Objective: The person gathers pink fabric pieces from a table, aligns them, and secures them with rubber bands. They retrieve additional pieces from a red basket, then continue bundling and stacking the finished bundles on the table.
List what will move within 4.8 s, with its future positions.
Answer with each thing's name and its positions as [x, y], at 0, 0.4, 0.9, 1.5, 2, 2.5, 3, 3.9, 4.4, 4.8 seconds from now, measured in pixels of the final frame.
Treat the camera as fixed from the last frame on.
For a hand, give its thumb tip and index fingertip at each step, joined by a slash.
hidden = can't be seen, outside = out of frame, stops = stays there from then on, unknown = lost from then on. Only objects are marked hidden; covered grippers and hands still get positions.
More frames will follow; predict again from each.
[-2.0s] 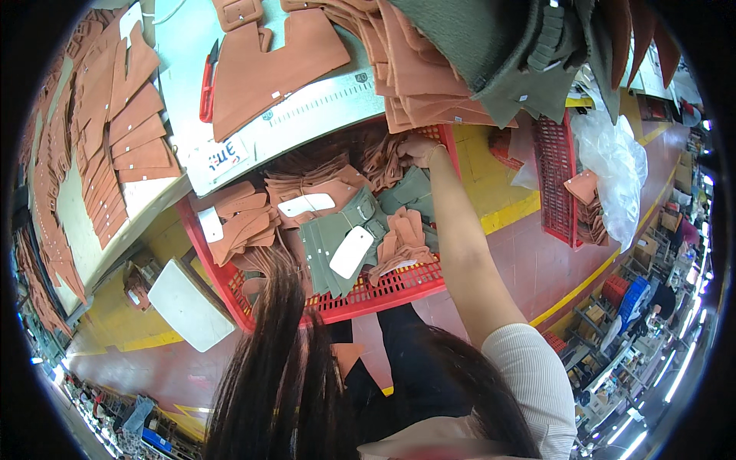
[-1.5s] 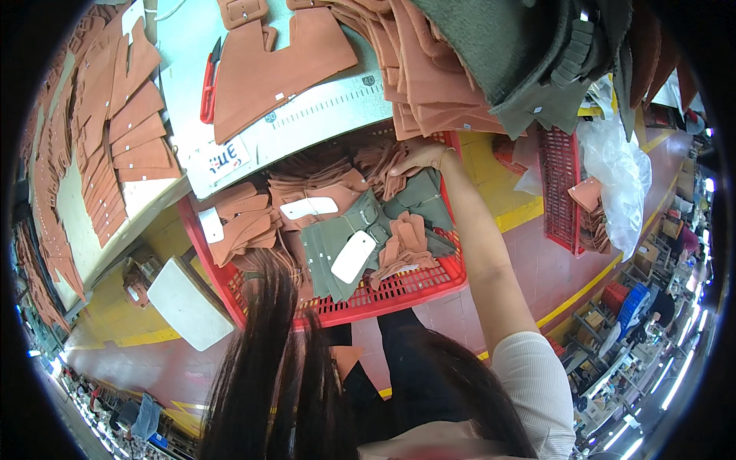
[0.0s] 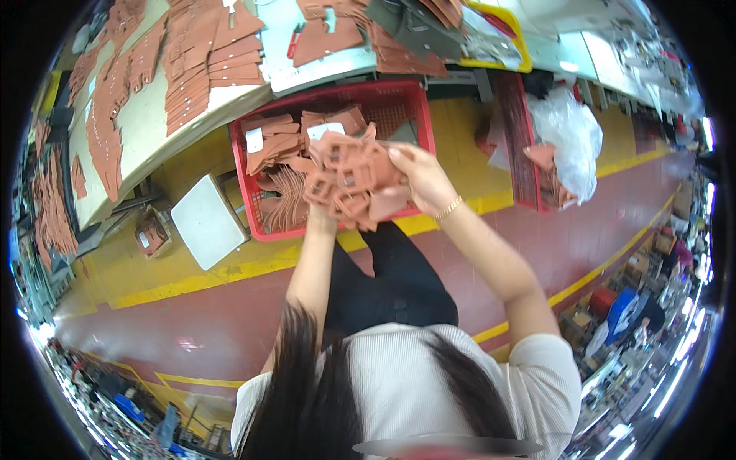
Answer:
bundle of pink fabric pieces: [354, 178] [327, 163] [302, 163] [231, 309] [198, 351] [133, 331] [109, 282] [93, 180] stops
pink U-shaped fabric piece: hidden hidden hidden [172, 311] [162, 422] [127, 365] [109, 299] [56, 160] [60, 145] [68, 133]
yellow rubber band: hidden [346, 177] [329, 180] hidden hidden hidden hidden hidden hidden hidden
left hand: [324, 156]/[341, 142] [296, 134]/[319, 116] [264, 139]/[288, 109] [185, 302]/[207, 278] [154, 416]/[148, 395] [124, 366]/[126, 352] [107, 303]/[111, 300] [56, 169]/[57, 159] [58, 156]/[60, 141] [62, 146]/[66, 130]
right hand: [392, 148]/[381, 147] [387, 155]/[366, 112] [396, 167]/[340, 79] [262, 348]/[232, 295] [197, 352]/[176, 346] [126, 318]/[119, 316] [111, 273]/[106, 265] [91, 177]/[100, 167] [101, 186]/[105, 170] [77, 133]/[83, 126]

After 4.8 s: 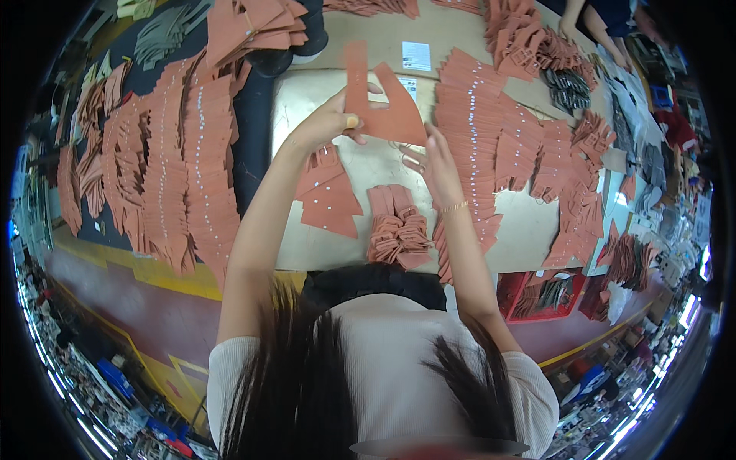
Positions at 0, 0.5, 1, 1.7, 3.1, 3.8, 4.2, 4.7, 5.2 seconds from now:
bundle of pink fabric pieces: [397, 228] [397, 228] [397, 228] [397, 228] [398, 227] [394, 211] [397, 211] [402, 203] [399, 193]
pink U-shaped fabric piece: [385, 113] [370, 130] [368, 130] [390, 124] [345, 192] stops
small stack of pink buckled pieces: [320, 169] [318, 166] [317, 165] [321, 131] [324, 89] stops
left hand: [359, 125]/[371, 93] [301, 171]/[286, 162] [303, 167]/[292, 164] [314, 122]/[305, 117] [378, 261]/[365, 217] [385, 221]/[363, 197] [392, 214]/[386, 201] [391, 205]/[385, 196] [376, 195]/[376, 193]
right hand: [423, 144]/[419, 132] [394, 143]/[394, 142] [395, 139]/[392, 138] [411, 129]/[409, 126] [441, 254]/[436, 228] [402, 205]/[422, 185] [419, 213]/[432, 205] [406, 230]/[409, 231] [423, 228]/[430, 231]

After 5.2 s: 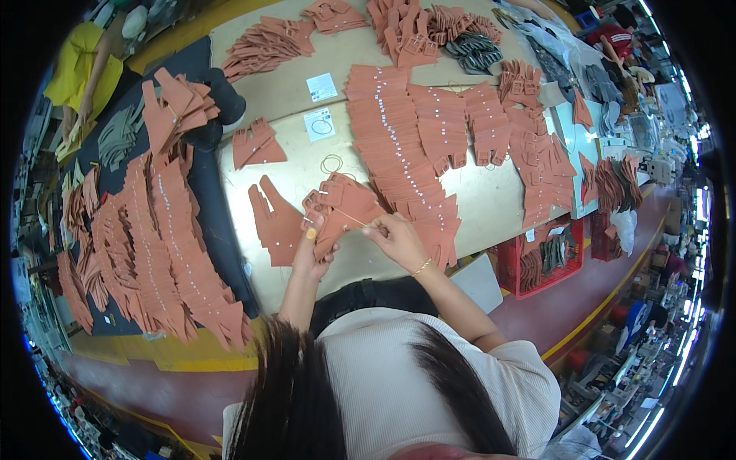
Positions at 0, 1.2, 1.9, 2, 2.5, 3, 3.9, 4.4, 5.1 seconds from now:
bundle of pink fabric pieces: [342, 210] [349, 222] [336, 210] [343, 211] [346, 224] [352, 220] [350, 215] [353, 226] [353, 221]
yellow rubber band: [351, 217] [357, 213] [361, 152] [371, 142] hidden hidden [470, 196] stops
pink fabric piece with buckles: hidden hidden hidden hidden hidden hidden [349, 203] [347, 199] [419, 197]
left hand: [320, 219]/[324, 218] [334, 234]/[314, 203] [329, 233]/[295, 189] [329, 250]/[300, 193] [320, 247]/[308, 211] [345, 236]/[328, 220] [340, 233]/[320, 224] [335, 239]/[325, 239] [343, 246]/[334, 237]
right hand: [367, 232]/[377, 233] [376, 202]/[364, 200] [374, 144]/[373, 144] [382, 126]/[379, 126] [399, 186]/[399, 187] [460, 185]/[471, 179] [368, 219]/[375, 212] [367, 188]/[366, 189] [435, 190]/[432, 185]

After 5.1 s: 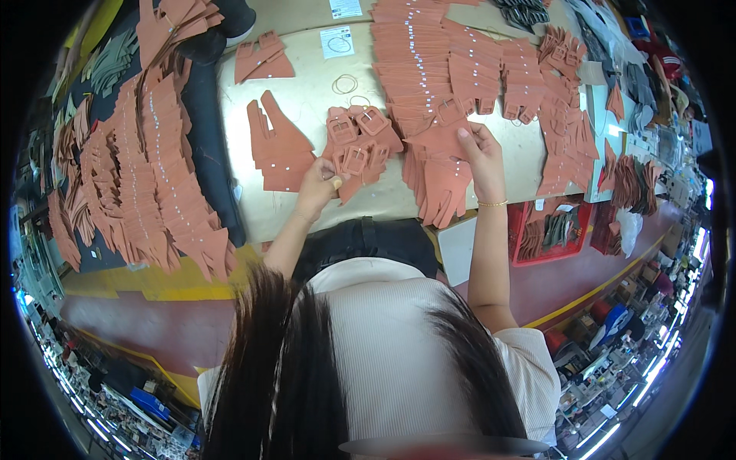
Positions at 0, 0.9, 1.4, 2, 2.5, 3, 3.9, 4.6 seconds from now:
pink fabric piece with buckles: [443, 132] [429, 108] [377, 73] [323, 77] stops
pink fabric piece with buckles: [357, 163] [282, 27] [259, 45] stops
pink fabric piece with buckles: hidden [356, 128] [356, 128] [359, 133] [380, 85] [323, 63] [323, 69] [323, 69]
pink fabric piece with buckles: hidden hidden hidden hidden hidden hidden [364, 139] [361, 120]
left hand: [346, 175]/[337, 164] [258, 31]/[256, 27] [244, 71]/[225, 67] [329, 154]/[327, 152] [334, 154]/[329, 149] [338, 157]/[330, 152] [331, 141]/[330, 155] [340, 149]/[328, 146]
right hand: [461, 129]/[457, 124] [453, 107]/[448, 105] [396, 73]/[391, 65] [386, 143]/[398, 131] [389, 74]/[398, 79] [351, 58]/[357, 58] [386, 134]/[396, 127] [382, 104]/[388, 94]

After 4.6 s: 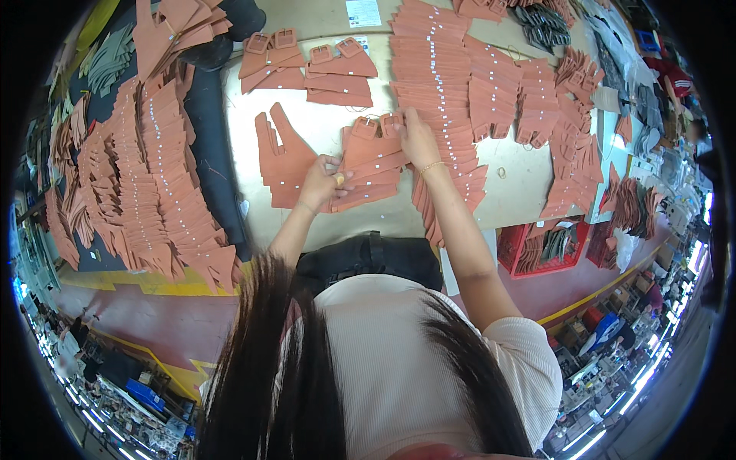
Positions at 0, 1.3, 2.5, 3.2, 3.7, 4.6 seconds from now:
pink fabric piece with buckles: [374, 138] [337, 52] stops
pink fabric piece with buckles: [370, 161] [342, 24] stops
fanned pink buckled pieces: hidden [369, 164] [361, 157] [362, 158] [361, 157] [346, 13]
left hand: [352, 170]/[339, 163] [324, 38]/[315, 39] [335, 165]/[338, 164] [337, 171]/[337, 172] [333, 157]/[332, 159] [326, 16]/[312, 13]
right hand: [396, 124]/[404, 114] [388, 165]/[402, 144] [389, 150]/[392, 147] [387, 167]/[394, 161] [388, 152]/[390, 152] [367, 11]/[384, 1]

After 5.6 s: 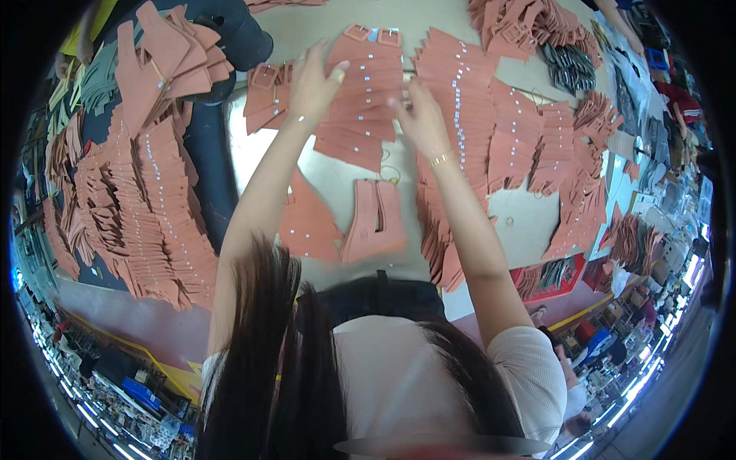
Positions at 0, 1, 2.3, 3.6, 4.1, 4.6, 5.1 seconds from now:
bundle of pink fabric pieces: [375, 225] [372, 221] [384, 224] [383, 244] stops
pink U-shaped fabric piece: hidden hidden [376, 222] [313, 260] [304, 275] [312, 261] [309, 228]
pink U-shaped fabric piece: hidden hidden hidden [379, 235] [363, 286] [391, 240] [391, 242]
left hand: [345, 62]/[324, 39] [322, 217]/[350, 225] [362, 234]/[350, 222] [306, 281]/[291, 268] [330, 305]/[325, 296] [305, 276]/[290, 264] [284, 232]/[279, 219]
right hand: [392, 103]/[400, 86] [373, 232]/[378, 217] [405, 226]/[409, 222] [373, 261]/[369, 245] [372, 275]/[373, 268] [411, 255]/[421, 246] [417, 255]/[427, 247]

